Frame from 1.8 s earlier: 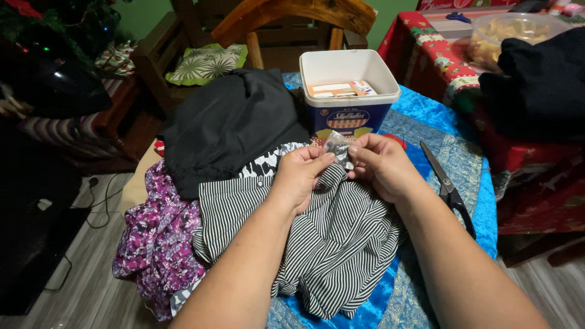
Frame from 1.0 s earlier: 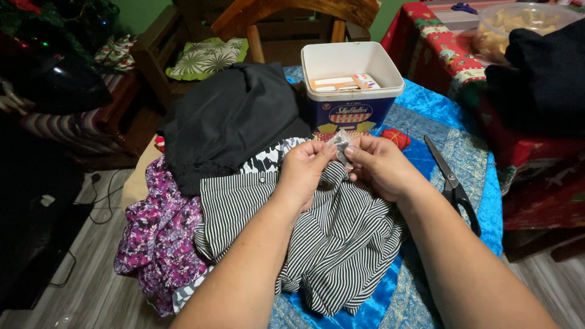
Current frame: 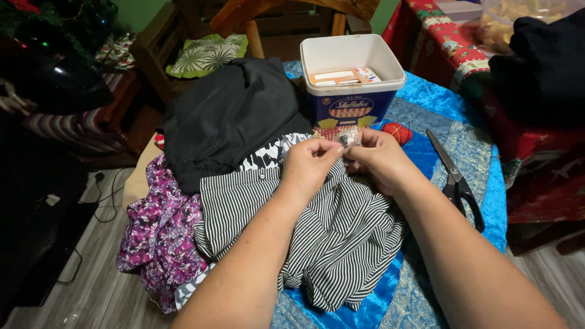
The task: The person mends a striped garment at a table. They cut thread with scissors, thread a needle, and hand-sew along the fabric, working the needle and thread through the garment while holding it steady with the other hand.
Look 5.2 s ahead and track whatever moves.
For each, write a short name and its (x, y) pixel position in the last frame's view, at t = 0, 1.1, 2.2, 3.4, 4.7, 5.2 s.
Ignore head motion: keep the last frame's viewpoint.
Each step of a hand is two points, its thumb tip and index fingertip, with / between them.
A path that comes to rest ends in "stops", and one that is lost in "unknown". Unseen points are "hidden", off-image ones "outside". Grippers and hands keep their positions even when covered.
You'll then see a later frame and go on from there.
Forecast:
small clear plastic bag of buttons: (347, 138) (410, 116) (427, 142) stops
right hand: (346, 151)/(343, 142) (409, 126)/(411, 119) (342, 152)/(340, 144) (343, 147)/(341, 148) (346, 145)/(342, 147) (348, 146)/(344, 148)

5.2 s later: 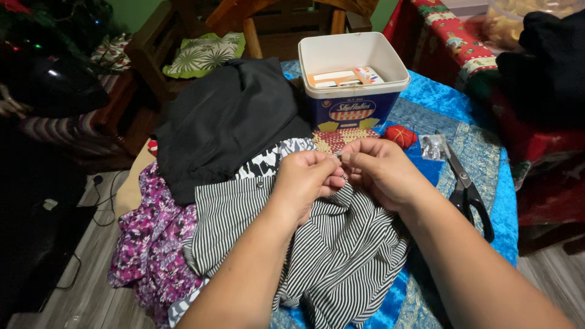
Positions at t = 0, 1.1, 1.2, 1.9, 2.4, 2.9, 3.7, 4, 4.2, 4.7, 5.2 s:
small black button: (339, 157) (344, 154) (344, 154) (345, 155) hidden hidden (330, 146) stops
sewing needle with thread: hidden hidden hidden hidden hidden (396, 134) (345, 143) stops
left hand: (334, 161)/(339, 165) (347, 160)/(346, 153) (346, 161)/(345, 153) (347, 161)/(346, 151) (335, 157)/(334, 155) (337, 159)/(337, 160) (320, 148)/(324, 149) (322, 148)/(326, 149) stops
right hand: (350, 155)/(346, 157) (355, 152)/(344, 154) (356, 152)/(346, 156) (355, 150)/(350, 156) (367, 146)/(366, 145) (405, 133)/(412, 129) (358, 138)/(354, 141) stops

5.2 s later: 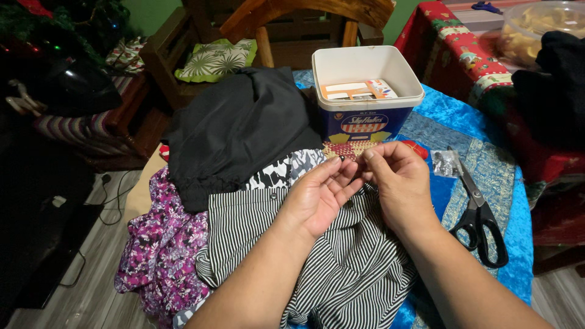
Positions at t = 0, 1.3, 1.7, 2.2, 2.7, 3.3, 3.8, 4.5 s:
sewing needle with thread: (358, 155) hidden hidden hidden hidden hidden (351, 169) (350, 169)
left hand: (335, 161)/(341, 161) (339, 164)/(341, 162) (345, 169)/(350, 158) stops
right hand: (371, 152)/(370, 154) (362, 172)/(358, 171) (363, 168)/(360, 169) (360, 171)/(358, 171) stops

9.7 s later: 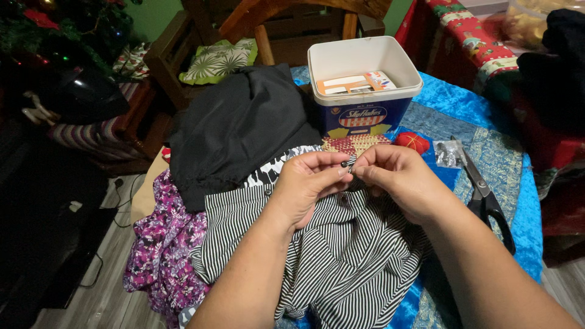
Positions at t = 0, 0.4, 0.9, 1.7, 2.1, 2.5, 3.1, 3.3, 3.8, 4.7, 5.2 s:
left hand: (340, 169)/(345, 159) (340, 169)/(344, 159) (337, 167)/(341, 160) (340, 173)/(345, 171) (346, 171)/(345, 164) (340, 168)/(342, 170) (339, 167)/(345, 174) (338, 167)/(344, 173) (338, 167)/(342, 174) (334, 163)/(336, 170) (335, 163)/(338, 170)

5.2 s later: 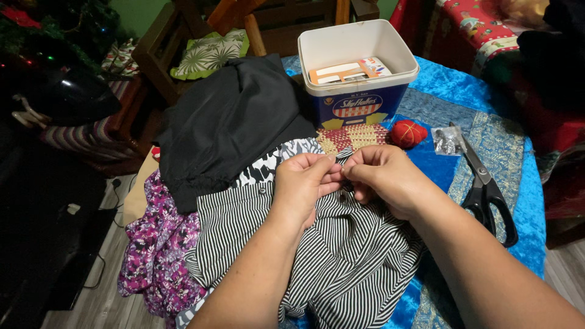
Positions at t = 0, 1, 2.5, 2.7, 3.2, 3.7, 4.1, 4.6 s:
small clear plastic bag of buttons: (447, 141) (447, 141) (442, 134) (440, 135) (353, 146) (345, 168) stops
left hand: (330, 156)/(332, 163) (336, 158)/(335, 161) (325, 162)/(334, 161) (325, 163)/(336, 164) (358, 157)/(358, 158) (343, 167)/(346, 156) (339, 162)/(340, 165) (346, 165)/(344, 167)
right hand: (346, 170)/(346, 174) (347, 172)/(348, 176) (443, 140)/(446, 130) (443, 137)/(448, 133) (360, 148)/(362, 149) (355, 156)/(356, 157) (354, 160)/(352, 156) (353, 164)/(354, 160)

